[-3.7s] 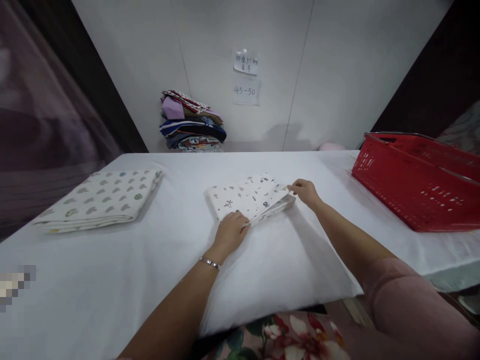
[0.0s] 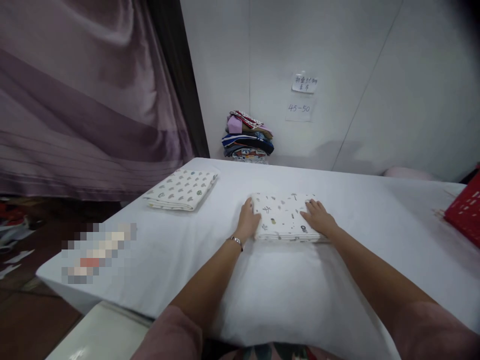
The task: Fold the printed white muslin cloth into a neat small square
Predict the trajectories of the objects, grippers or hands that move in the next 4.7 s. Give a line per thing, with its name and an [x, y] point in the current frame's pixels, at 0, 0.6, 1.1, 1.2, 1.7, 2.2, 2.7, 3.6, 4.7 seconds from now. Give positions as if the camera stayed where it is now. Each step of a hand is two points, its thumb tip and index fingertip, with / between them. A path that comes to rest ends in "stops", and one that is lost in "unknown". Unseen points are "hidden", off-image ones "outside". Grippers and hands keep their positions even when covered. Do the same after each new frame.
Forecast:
left hand: [259, 217]/[252, 199] [246, 232]/[248, 229] [252, 243]/[250, 237] [253, 241]/[250, 237] [251, 235]/[251, 237] [250, 236]/[253, 234] [255, 239]/[253, 235] [247, 238]/[251, 227] [261, 236]/[264, 228]
right hand: [302, 213]/[305, 204] [288, 218]/[284, 212] [263, 234]/[256, 231] [261, 234]/[255, 231] [258, 234]/[254, 230] [258, 232]/[255, 229] [258, 231]/[255, 230] [255, 235]/[251, 231] [304, 235]/[298, 233]

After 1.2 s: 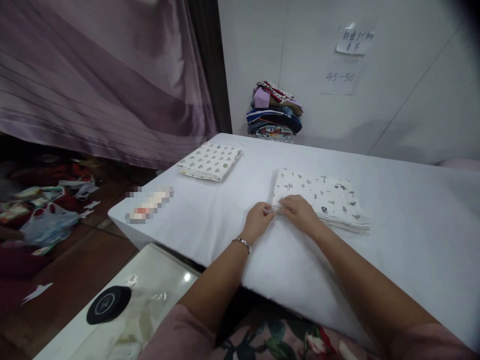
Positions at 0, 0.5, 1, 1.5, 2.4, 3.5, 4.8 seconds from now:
left hand: [275, 214]/[272, 210] [274, 208]/[273, 210] [272, 209]/[275, 207] [276, 213]/[275, 209] [269, 210]/[274, 201] [284, 209]/[288, 203] [296, 208]/[296, 211]
right hand: [285, 208]/[278, 205] [281, 208]/[276, 204] [281, 206]/[277, 203] [281, 205]/[278, 204] [278, 209]/[274, 205] [330, 215]/[323, 212] [322, 213]/[316, 211]

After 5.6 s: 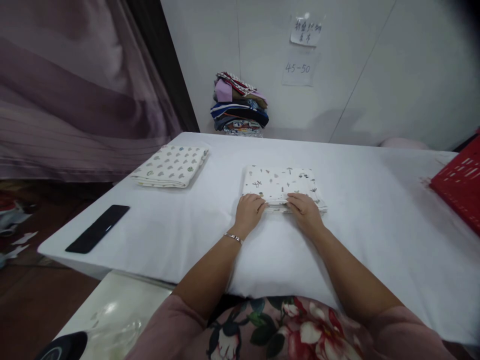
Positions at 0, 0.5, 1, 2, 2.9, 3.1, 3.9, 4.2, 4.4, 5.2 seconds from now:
white muslin cloth with small scattered prints: [281, 187] [282, 187] [281, 188] [276, 190] [278, 187] [280, 187] [294, 190] stops
left hand: [266, 204]/[266, 205] [267, 208]/[268, 204] [273, 211]/[280, 205] [266, 188]/[261, 180] [261, 185]/[254, 176] [256, 182]/[247, 175] [271, 194]/[262, 184] [271, 194]/[261, 185] [271, 193]/[261, 186] [266, 179]/[256, 179]
right hand: [289, 205]/[284, 202] [287, 209]/[282, 207] [286, 207]/[281, 204] [285, 187]/[287, 179] [302, 188]/[311, 173] [304, 190]/[316, 176] [315, 190]/[318, 178] [294, 208]/[291, 198] [294, 208]/[291, 199] [309, 202]/[305, 201]

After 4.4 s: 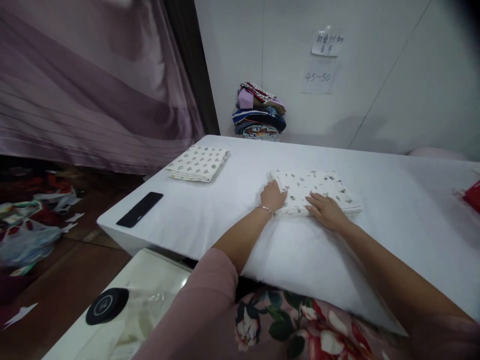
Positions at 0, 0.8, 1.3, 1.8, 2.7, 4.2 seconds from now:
left hand: [286, 191]/[277, 184] [281, 178]/[271, 178] [276, 171]/[264, 173] [277, 171]/[272, 172] [283, 199]/[273, 208] [289, 201]/[283, 194]
right hand: [308, 206]/[306, 199] [323, 202]/[319, 201] [322, 203]/[319, 201] [322, 203]/[318, 200] [323, 203]/[319, 201] [343, 200]/[349, 192]

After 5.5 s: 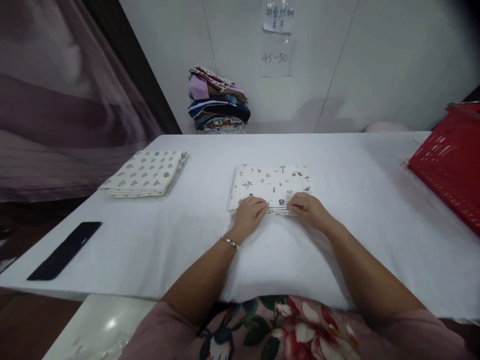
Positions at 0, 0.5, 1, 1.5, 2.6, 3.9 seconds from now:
left hand: [267, 207]/[270, 207] [268, 211]/[271, 209] [269, 209]/[270, 210] [268, 209]/[270, 208] [264, 208]/[269, 208] [240, 210]/[244, 207]

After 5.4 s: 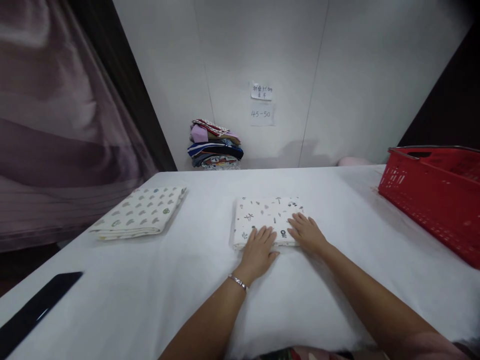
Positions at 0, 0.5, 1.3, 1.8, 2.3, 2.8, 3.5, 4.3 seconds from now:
white muslin cloth with small scattered prints: [270, 219] [275, 219] [275, 219] [264, 219] [255, 221] [251, 220] [251, 219] [248, 213]
left hand: [278, 252]/[278, 233] [261, 234]/[265, 232] [243, 227]/[231, 220] [230, 218]/[220, 212] [226, 221]/[223, 216] [268, 252]/[271, 238] [265, 254]/[273, 232] [255, 218]/[258, 207]
right hand: [289, 229]/[287, 220] [301, 219]/[306, 209] unknown

